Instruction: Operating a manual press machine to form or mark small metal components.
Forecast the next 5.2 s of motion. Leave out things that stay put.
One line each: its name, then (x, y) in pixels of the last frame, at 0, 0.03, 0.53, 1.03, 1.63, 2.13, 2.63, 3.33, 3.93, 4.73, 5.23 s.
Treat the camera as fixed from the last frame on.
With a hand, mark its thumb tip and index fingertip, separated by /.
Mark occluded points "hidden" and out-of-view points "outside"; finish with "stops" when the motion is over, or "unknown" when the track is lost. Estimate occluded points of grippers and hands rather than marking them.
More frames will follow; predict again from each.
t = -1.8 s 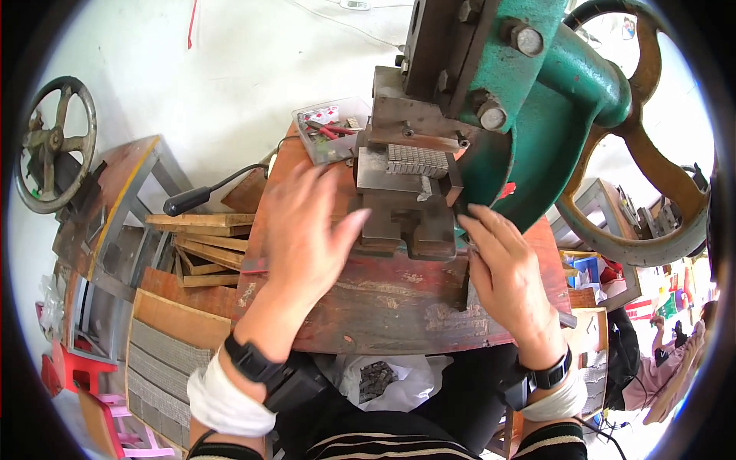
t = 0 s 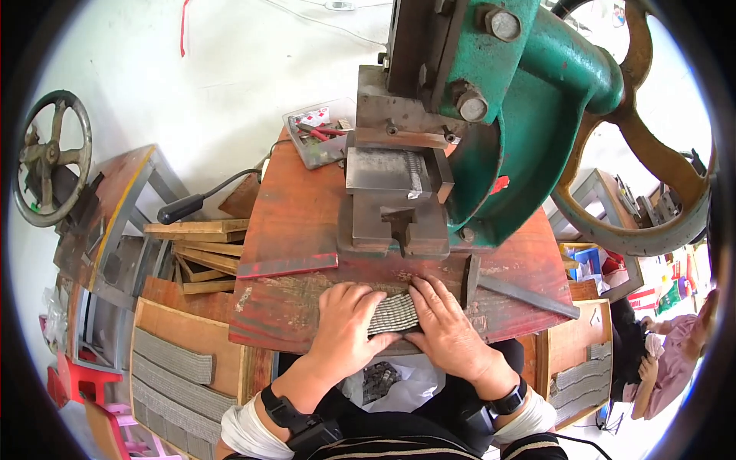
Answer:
bunch of metal link strips: (391, 314) (392, 314) (390, 312) (407, 309) (420, 311) (409, 308) (413, 306) (399, 311) (333, 334) (376, 382) (392, 380)
left hand: (395, 339)/(385, 295) (393, 338)/(385, 295) (394, 335)/(388, 294) (405, 333)/(395, 282) (427, 333)/(410, 280) (414, 329)/(397, 279) (416, 329)/(399, 276) (404, 330)/(395, 295) (274, 296)/(348, 308) (341, 347)/(390, 371) (359, 347)/(403, 364)
right hand: (412, 335)/(414, 286) (408, 335)/(411, 287) (411, 328)/(401, 276) (425, 332)/(435, 260) (445, 334)/(445, 258) (435, 332)/(436, 257) (436, 331)/(440, 253) (451, 337)/(451, 300) (455, 340)/(449, 336) (451, 344)/(446, 339) (419, 369)/(422, 339)

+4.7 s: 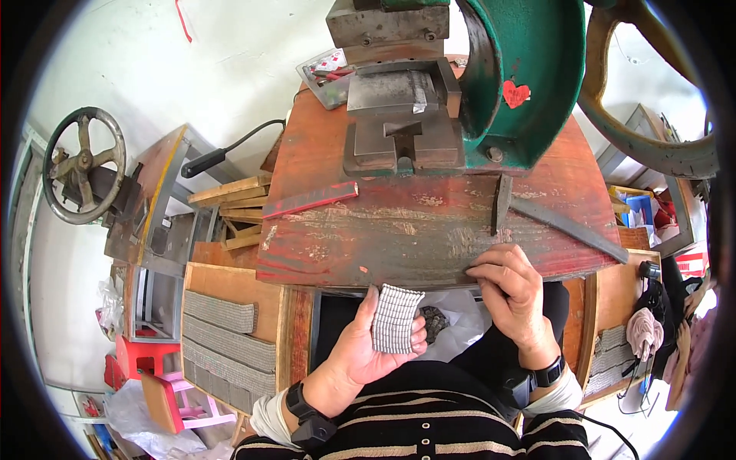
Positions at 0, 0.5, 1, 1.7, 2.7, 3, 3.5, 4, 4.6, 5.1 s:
bunch of metal link strips: (396, 320) (411, 318) (442, 317) (423, 326) (249, 331) hidden hidden hidden hidden hidden
bunch of metal link strips: hidden hidden hidden hidden hidden hidden (253, 327) (251, 319) (410, 243) (397, 236)
left hand: (363, 282)/(414, 309) (381, 281)/(429, 301) (418, 276)/(461, 299) (398, 284)/(438, 314) (270, 324)/(253, 320) (270, 325)/(253, 320) (271, 324)/(253, 323) (260, 324)/(251, 326) (402, 267)/(399, 233) (392, 261)/(379, 214)
right hand: (482, 280)/(474, 272) (443, 307)/(443, 270) (457, 299)/(446, 265) (493, 261)/(486, 248) (539, 237)/(534, 225) (540, 237)/(537, 226) (530, 241)/(527, 231) (507, 249)/(504, 240) (424, 267)/(412, 218) (424, 255)/(415, 204)

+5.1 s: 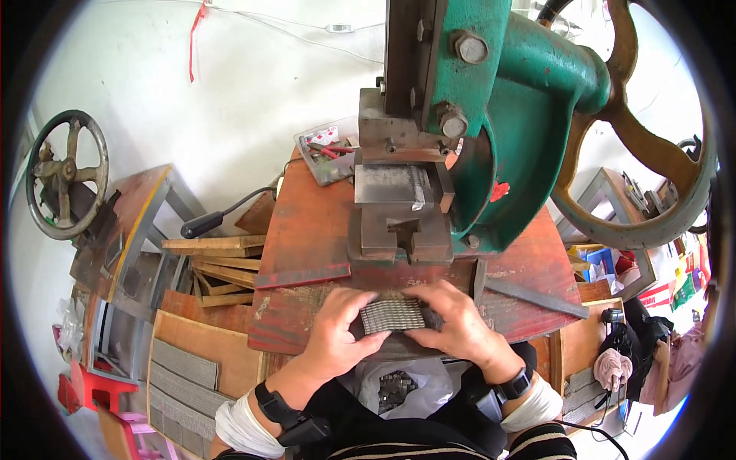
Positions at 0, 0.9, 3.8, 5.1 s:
bunch of metal link strips: (392, 315) (412, 170) stops
red-edged flat metal bar: (302, 276) (308, 280) (405, 167) (306, 293)
large spoked press handwheel: (613, 98) (613, 98) (637, 101) (617, 102)
left hand: (385, 336)/(375, 295) (308, 292)/(300, 270) (405, 178)/(342, 158) (313, 305)/(289, 288)
right hand: (412, 330)/(408, 288) (432, 185)/(447, 173) (685, 351)/(688, 343) unknown

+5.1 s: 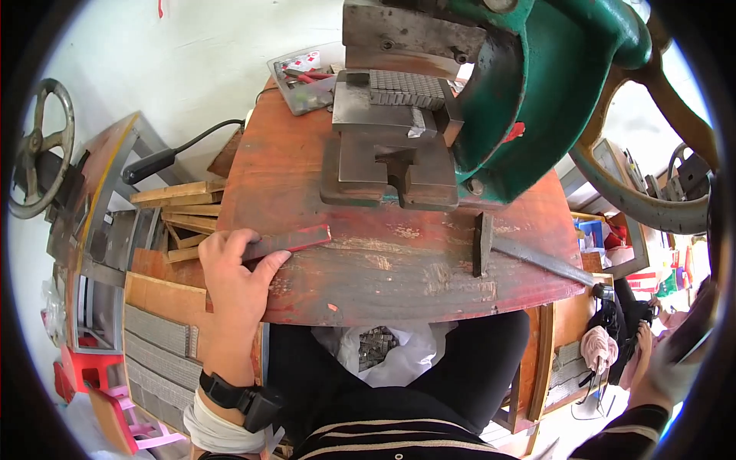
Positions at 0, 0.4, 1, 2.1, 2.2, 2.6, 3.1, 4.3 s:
bunch of metal link strips: (406, 90) (403, 93) (354, 122) (392, 286) (392, 287) (394, 286) (392, 285) (399, 284)
left hand: (282, 258)/(255, 239) (402, 110)/(382, 83) (344, 140)/(343, 126) (394, 309)/(384, 266) (400, 307)/(389, 266) (402, 306)/(391, 265) (400, 306)/(391, 266) (406, 303)/(396, 264)

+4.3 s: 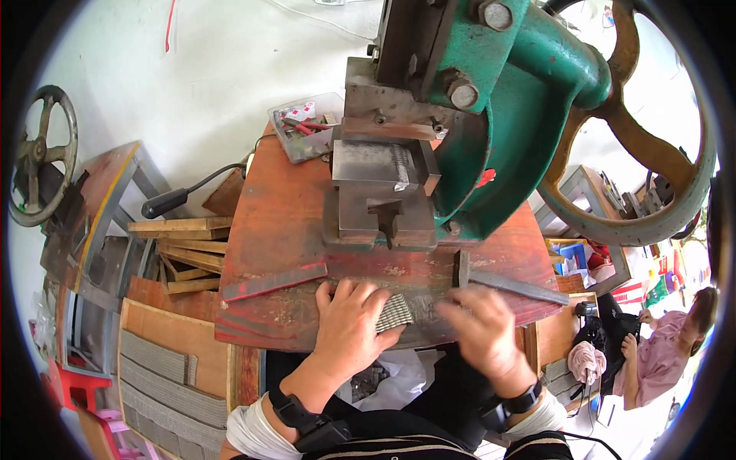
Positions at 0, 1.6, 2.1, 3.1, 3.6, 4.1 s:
small metal hammer: (496, 281) (452, 316) (432, 322) (437, 308) (439, 310) (435, 320)
right hand: (458, 324)/(442, 305) (459, 348)/(461, 311) (458, 345)/(457, 306) (452, 334)/(449, 298) (454, 339)/(455, 304) (446, 346)/(448, 312)

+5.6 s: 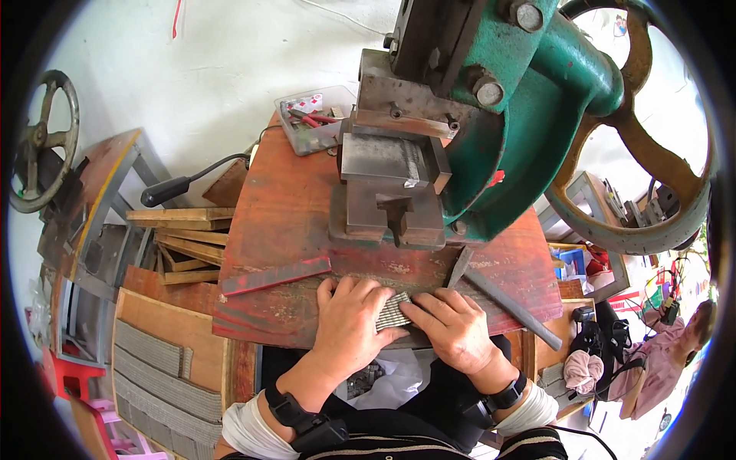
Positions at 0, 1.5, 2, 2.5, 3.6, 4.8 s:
small metal hammer: (489, 289) (489, 289) (489, 289) (474, 278) (426, 311) (408, 316)
left hand: (399, 331)/(391, 293) (382, 333)/(375, 296) (385, 331)/(374, 295) (386, 330)/(379, 295) (386, 332)/(378, 294) (378, 335)/(370, 297)
right hand: (423, 330)/(409, 304) (414, 330)/(395, 305) (413, 329)/(398, 304) (461, 300)/(464, 267) (438, 331)/(435, 306) (423, 344)/(425, 329)

